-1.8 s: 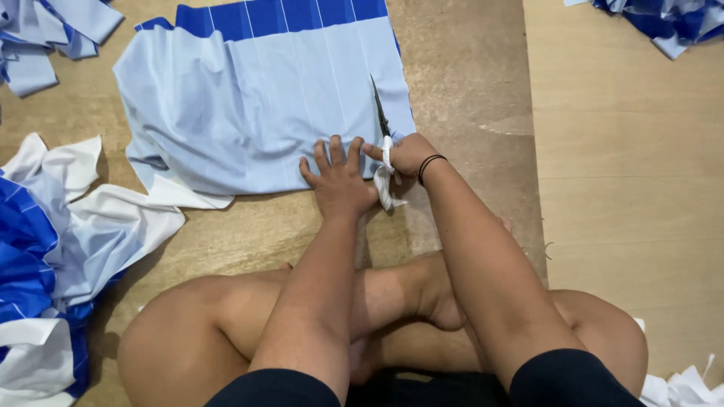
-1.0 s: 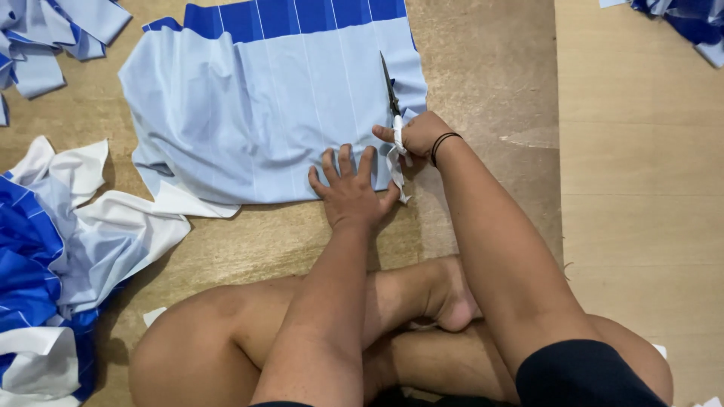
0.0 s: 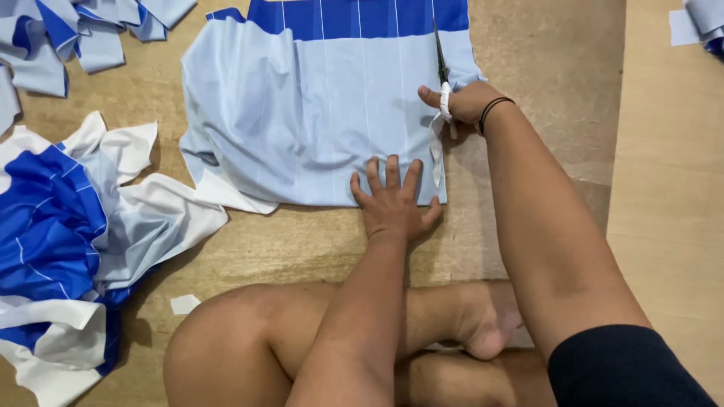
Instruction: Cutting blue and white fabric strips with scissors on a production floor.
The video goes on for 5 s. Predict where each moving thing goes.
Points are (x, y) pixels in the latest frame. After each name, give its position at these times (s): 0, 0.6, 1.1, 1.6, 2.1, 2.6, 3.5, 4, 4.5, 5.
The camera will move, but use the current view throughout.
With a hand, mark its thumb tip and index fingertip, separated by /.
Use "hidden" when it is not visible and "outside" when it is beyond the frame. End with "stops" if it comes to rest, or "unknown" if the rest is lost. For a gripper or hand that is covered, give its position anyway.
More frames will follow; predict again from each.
scissors with white cloth-wrapped handles: (445, 79) (439, 56) (477, 59) (624, 121) (573, 170) (503, 244) (523, 254) stops
large light blue striped fabric panel: (322, 107) (317, 111) (318, 111) (313, 119) (319, 119) (326, 130) (339, 131) (357, 191) (583, 289) (388, 209)
two-tone blue fabric strip: hidden (456, 47) (494, 55) (634, 121) (635, 182) stops
left hand: (433, 203)/(415, 164) (435, 207)/(415, 166) (435, 208)/(416, 169) (437, 210)/(414, 174) (442, 208)/(420, 170) (444, 200)/(425, 165) (444, 194)/(428, 189) (405, 210)/(410, 195) (335, 92)/(369, 89) outside/(333, 21)
right hand: (418, 94)/(442, 120) (416, 68)/(445, 99) (443, 71)/(468, 99) (576, 123)/(594, 149) (534, 171)/(544, 201) (467, 250)/(481, 267) (455, 212)/(468, 215) (536, 243)/(549, 232) outside unknown

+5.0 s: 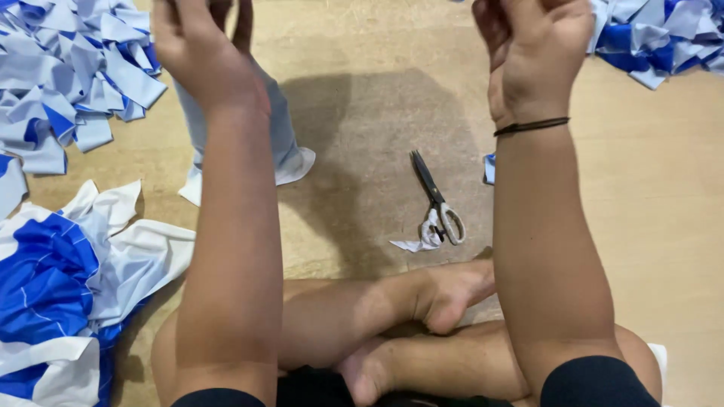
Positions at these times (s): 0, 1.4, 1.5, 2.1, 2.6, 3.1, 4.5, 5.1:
large light blue striped fabric panel: (271, 130) (309, 116) (310, 117) (308, 116) (306, 114) (301, 106) (304, 98) (298, 123)
left hand: outside/(205, 12) (305, 168)/(287, 167) (325, 162)/(299, 159) (374, 161)/(359, 136) (375, 159)/(355, 130) (354, 90)/(332, 60) (380, 177)/(368, 162) (383, 184)/(372, 162)

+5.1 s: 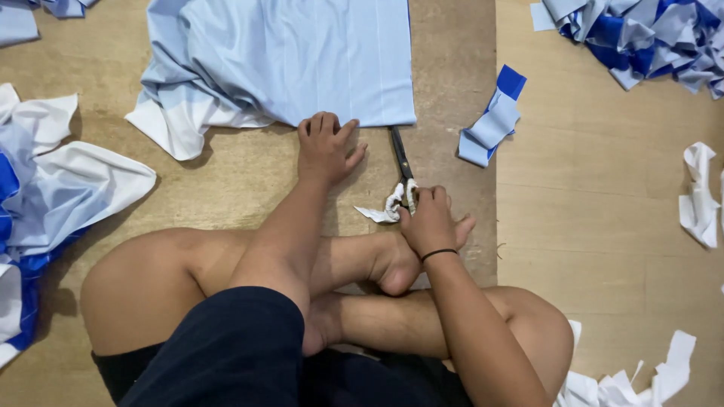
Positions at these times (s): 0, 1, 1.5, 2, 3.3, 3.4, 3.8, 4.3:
scissors with white cloth-wrapped handles: (406, 175) (432, 161) (437, 189) (418, 185) (420, 201) (428, 209) (410, 179) (397, 176)
large light blue striped fabric panel: (277, 62) (296, 38) (308, 57) (283, 46) (261, 52) (268, 64) (272, 26) (276, 43)
left hand: (364, 149)/(355, 123) (363, 169)/(366, 105) (359, 199)/(363, 130) (354, 167)/(355, 114) (364, 164)/(331, 126) (376, 159)/(347, 123) (366, 140)/(356, 109) (368, 130)/(358, 86)
right hand: (402, 213)/(416, 192) (398, 187)/(413, 175) (393, 212)/(413, 200) (406, 202)/(415, 200) (396, 201)/(414, 219) (391, 211)/(421, 227) (401, 210)/(418, 212) (382, 216)/(395, 226)

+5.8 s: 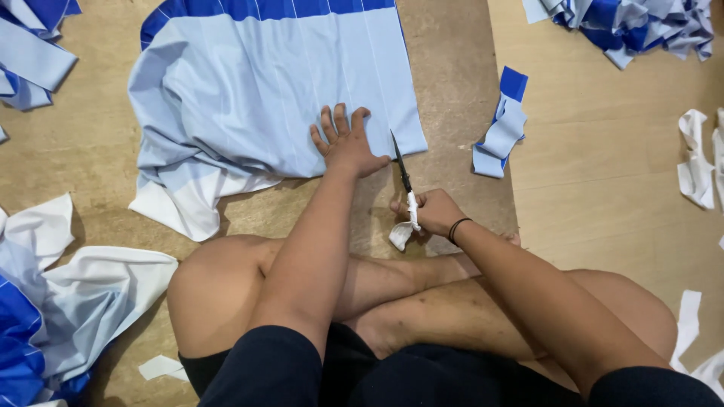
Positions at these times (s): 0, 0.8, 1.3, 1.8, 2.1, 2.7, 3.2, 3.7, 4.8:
scissors with white cloth-wrapped handles: (407, 187) (399, 155) (396, 135) (390, 116) (387, 99) (381, 82) (373, 50) (369, 32) (498, 121)
large light blue striped fabric panel: (271, 96) (274, 90) (270, 100) (266, 99) (264, 100) (266, 97) (262, 95) (259, 95) (250, 111)
two-tone blue fabric strip: hidden hidden hidden hidden hidden hidden hidden (381, 14) (505, 96)
right hand: (391, 205)/(406, 222) (384, 176)/(405, 196) (381, 149)/(395, 168) (371, 133)/(396, 153) (370, 118)/(395, 139) (362, 96)/(383, 115) (356, 65)/(375, 87) (348, 50)/(372, 69) (479, 119)/(479, 140)

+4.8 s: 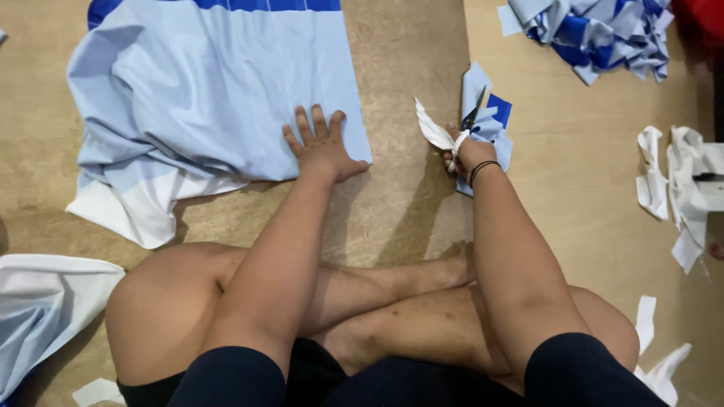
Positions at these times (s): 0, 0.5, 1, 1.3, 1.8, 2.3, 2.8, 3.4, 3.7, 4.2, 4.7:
scissors with white cloth-wrapped handles: (467, 125) (412, 177) (387, 197) (383, 219) (385, 218) (381, 215) (372, 206) (368, 195) (365, 180) (362, 157) (358, 134)
large light blue striped fabric panel: (215, 102) (244, 114) (250, 109) (247, 112) (253, 119) (250, 119) (248, 122) (244, 128) (245, 130) (243, 119) (247, 109)
two-tone blue fabric strip: (475, 102) (459, 152) stops
left hand: (368, 172)/(339, 115) (365, 178)/(339, 127) (336, 144)/(321, 113) (338, 154)/(325, 114) (348, 170)/(316, 100) (348, 169)/(309, 100) (351, 168)/(307, 100) (353, 174)/(305, 101) (354, 175)/(306, 103) (353, 172)/(307, 102) (338, 164)/(310, 102)
right hand: (450, 123)/(449, 143) (394, 189)/(402, 210) (372, 229)/(393, 239) (371, 240)/(395, 260) (369, 241)/(389, 257) (368, 237)/(387, 254) (358, 226)/(377, 244) (349, 215)/(367, 237) (345, 201)/(366, 222) (341, 175)/(361, 198) (339, 152)/(356, 174)

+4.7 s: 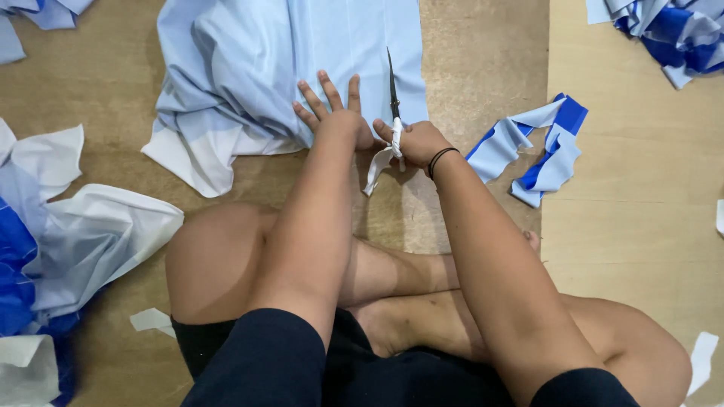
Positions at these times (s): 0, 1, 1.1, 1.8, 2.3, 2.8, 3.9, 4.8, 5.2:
scissors with white cloth-wrapped handles: (395, 110) (387, 73) (387, 61) (384, 36) (382, 20) (381, 3) outside (537, 138) (528, 155)
large light blue striped fabric panel: (288, 74) (283, 51) (282, 51) (277, 51) (277, 48) (275, 47) (265, 50) (266, 32) (265, 55)
two-tone blue fabric strip: hidden hidden hidden hidden hidden outside outside (577, 151) (585, 170)
left hand: (371, 139)/(352, 73) (364, 144)/(348, 70) (364, 145)/(347, 71) (376, 147)/(348, 72) (380, 145)/(347, 71) (382, 145)/(346, 74) (383, 147)/(346, 73) (384, 141)/(356, 51) (388, 148)/(363, 139)
right hand: (373, 125)/(388, 152) (365, 85)/(387, 114) (364, 74)/(384, 106) (361, 45)/(380, 73) (360, 29)/(377, 59) (358, 12)/(378, 45) outside/(398, 8) (511, 168)/(539, 172) (505, 186)/(531, 178)

